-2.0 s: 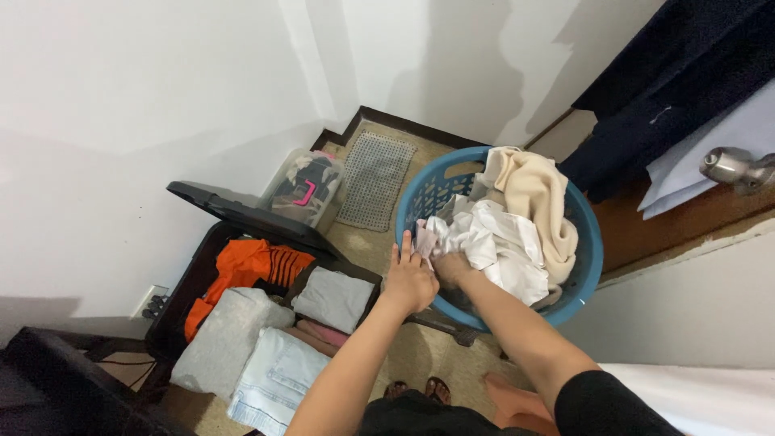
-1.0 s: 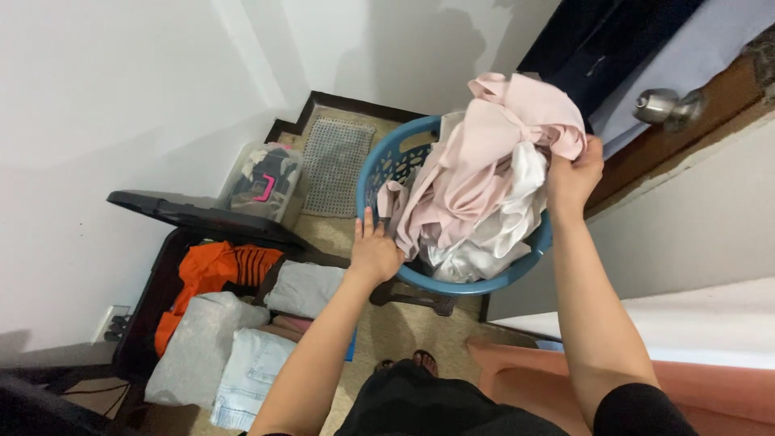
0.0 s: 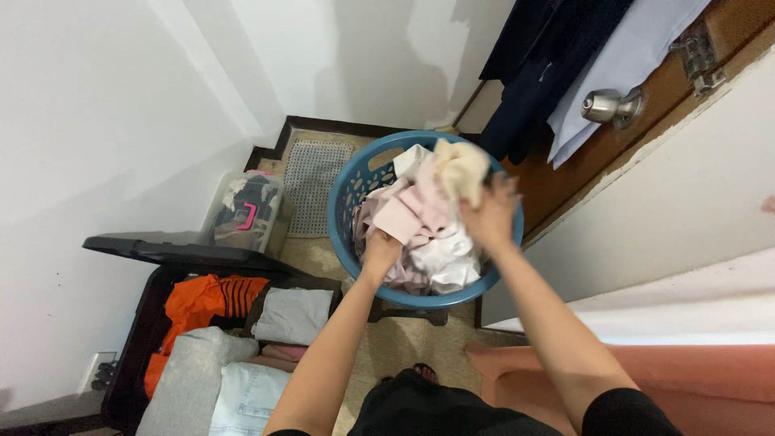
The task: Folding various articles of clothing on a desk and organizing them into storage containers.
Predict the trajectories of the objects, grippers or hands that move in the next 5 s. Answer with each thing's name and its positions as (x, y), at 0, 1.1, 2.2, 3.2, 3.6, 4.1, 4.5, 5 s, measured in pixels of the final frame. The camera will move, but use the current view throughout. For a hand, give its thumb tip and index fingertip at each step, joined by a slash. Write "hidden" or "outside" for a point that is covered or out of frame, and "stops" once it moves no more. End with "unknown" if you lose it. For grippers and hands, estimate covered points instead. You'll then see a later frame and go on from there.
pale pink garment: (406, 218) (307, 192) (306, 156) (312, 203) (319, 211) (308, 212) (301, 207) (286, 195)
bundle of cream and white clothes: (451, 212) (391, 176) (400, 127) (380, 170) (393, 183) (387, 174) (377, 171) (355, 144)
left hand: (403, 232)/(400, 227) (348, 147)/(348, 146) (324, 117)/(360, 99) (336, 164)/(351, 151) (343, 179)/(354, 166) (340, 175)/(352, 163) (331, 168)/(349, 159) (312, 141)/(327, 125)
right hand: (461, 203)/(474, 184) (486, 188)/(487, 191) (474, 158)/(468, 157) (370, 273)/(361, 258) (353, 265)/(343, 245) (336, 229)/(330, 205) (355, 218)/(348, 198) (413, 226)/(405, 216)

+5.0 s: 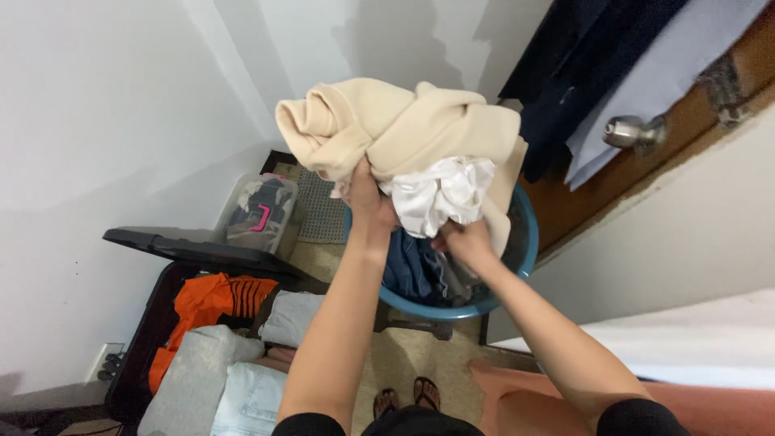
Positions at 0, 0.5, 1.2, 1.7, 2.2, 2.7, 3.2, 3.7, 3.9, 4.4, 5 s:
blue denim shorts: (412, 266) (494, 232) (561, 172) (487, 161) (486, 150) (429, 214) (361, 210) (319, 255) (296, 320) outside outside
pale pink garment: (340, 190) (344, 185) (381, 213) (389, 231) (364, 265) stops
bundle of cream and white clothes: (409, 148) (412, 142) (435, 263) (445, 262) (450, 302) stops
left hand: (364, 144)/(377, 130) (370, 138)/(381, 122) (438, 251)/(416, 228) (420, 251)/(399, 230) (382, 147)/(384, 121) (438, 167)/(419, 114) (303, 154)/(200, 123) (128, 263)/(100, 249) (107, 326)/(78, 325) outside outside
right hand: (446, 229)/(438, 219) (597, 170)/(589, 148) (758, 82)/(766, 53) (577, 116)/(570, 96) (679, 26)/(669, 15) (463, 141)/(462, 95) (467, 170)/(462, 142) (424, 137)/(402, 115) (342, 193)/(358, 162) (274, 306)/(254, 286) outside

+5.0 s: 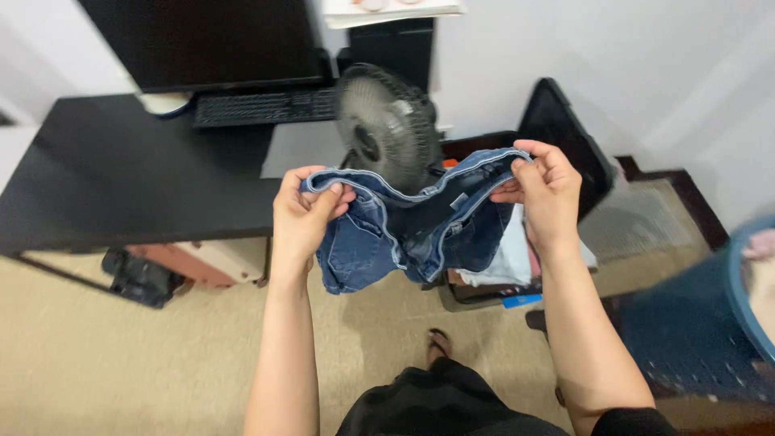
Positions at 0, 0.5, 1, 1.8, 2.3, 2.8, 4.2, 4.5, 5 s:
blue denim shorts: (414, 220) (290, 212) (232, 166) (213, 184) (233, 181) (243, 188) (245, 197) (252, 201) (256, 198)
left hand: (339, 187)/(329, 170) (203, 176)/(189, 172) (154, 135)/(135, 142) (142, 140)/(132, 148) (184, 154)/(156, 139) (183, 201)/(174, 207) (192, 168)/(186, 142) (202, 179)/(199, 150) (193, 164)/(185, 161)
right hand: (519, 161)/(516, 145) (373, 145)/(373, 134) (317, 119)/(318, 108) (272, 124)/(275, 125) (276, 144)/(288, 131) (289, 185)/(315, 180) (280, 152)/(275, 127) (276, 158)/(270, 138) (297, 143)/(304, 140)

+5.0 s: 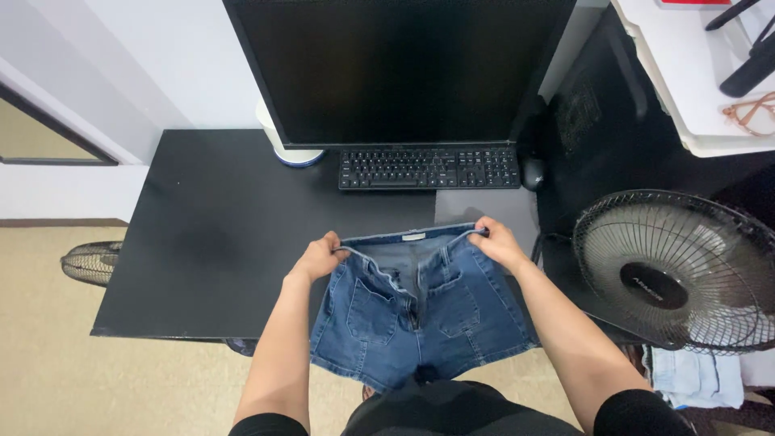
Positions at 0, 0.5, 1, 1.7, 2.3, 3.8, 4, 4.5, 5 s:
blue denim shorts: (418, 305) (422, 303) (413, 308) (422, 271) (417, 251) (388, 288) (390, 288) (394, 281) (405, 275)
left hand: (346, 254)/(335, 246) (368, 250)/(358, 240) (408, 308)/(448, 266) (435, 238)/(436, 219) (427, 210)/(418, 178) (350, 296)/(334, 279) (349, 311)/(333, 295) (353, 315)/(353, 316) (362, 312)/(380, 318)
right hand: (469, 239)/(475, 234) (489, 237)/(497, 228) (517, 211)/(517, 201) (463, 200)/(454, 189) (477, 247)/(485, 219) (389, 370)/(398, 308) (418, 383)/(402, 328) (427, 363)/(412, 322) (438, 359)/(458, 297)

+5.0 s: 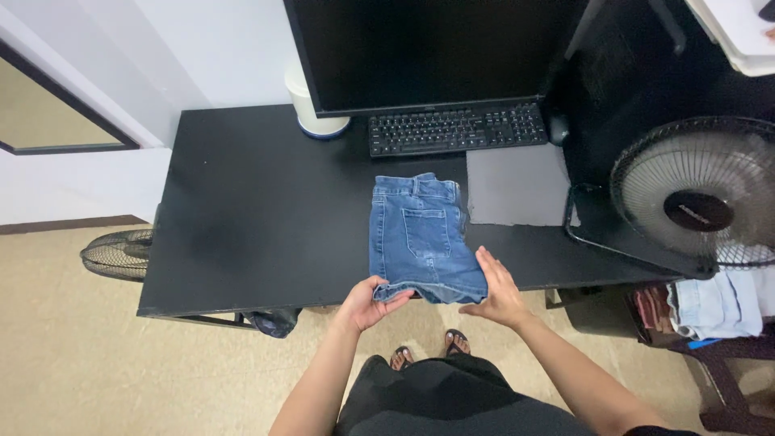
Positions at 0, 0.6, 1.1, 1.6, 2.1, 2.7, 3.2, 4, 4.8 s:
blue denim shorts: (421, 240) (424, 251) (405, 255) (416, 247) (424, 237) (416, 245) (414, 246) (414, 245) (413, 237)
left hand: (383, 281)/(401, 285) (384, 286)/(407, 285) (350, 308)/(340, 280) (369, 272)/(362, 254) (369, 233)/(368, 245) (375, 238)/(341, 217) (373, 231)/(362, 229) (364, 234)/(341, 241) (378, 238)/(371, 242)
right hand: (463, 316)/(477, 253) (456, 281)/(472, 234) (448, 281)/(443, 256) (461, 264)/(457, 255) (461, 227)/(463, 231) (450, 224)/(463, 218) (456, 209)/(459, 217) (458, 211)/(462, 227) (450, 215)/(452, 217)

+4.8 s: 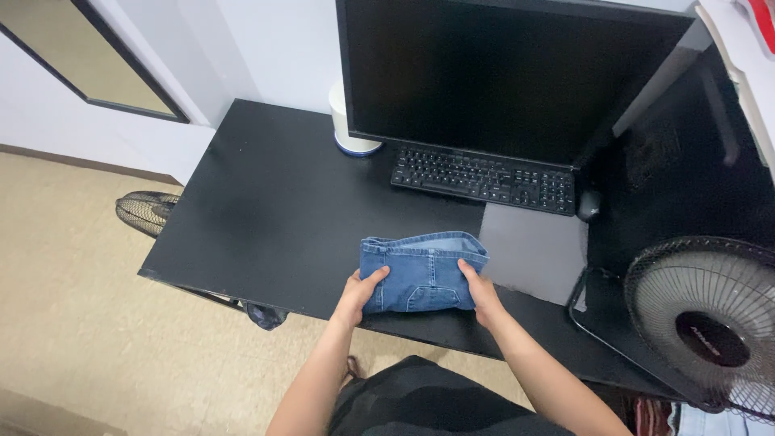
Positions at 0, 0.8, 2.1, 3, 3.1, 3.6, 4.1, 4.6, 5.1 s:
blue denim shorts: (421, 274) (364, 265) (347, 264) (354, 268) (353, 271) (310, 254) (294, 217) (302, 165) (302, 167)
left hand: (385, 268)/(380, 269) (327, 254)/(328, 257) (317, 235)/(296, 249) (315, 255)/(299, 267) (315, 260)/(297, 268) (271, 245)/(269, 250) (259, 208)/(258, 215) (268, 160)/(264, 166) (269, 167)/(258, 154)
right hand: (462, 261)/(466, 262) (407, 260)/(409, 269) (391, 250)/(400, 254) (384, 263)/(400, 275) (380, 266)/(401, 277) (334, 248)/(353, 257) (316, 213)/(332, 218) (325, 165)/(337, 163) (329, 177)/(354, 161)

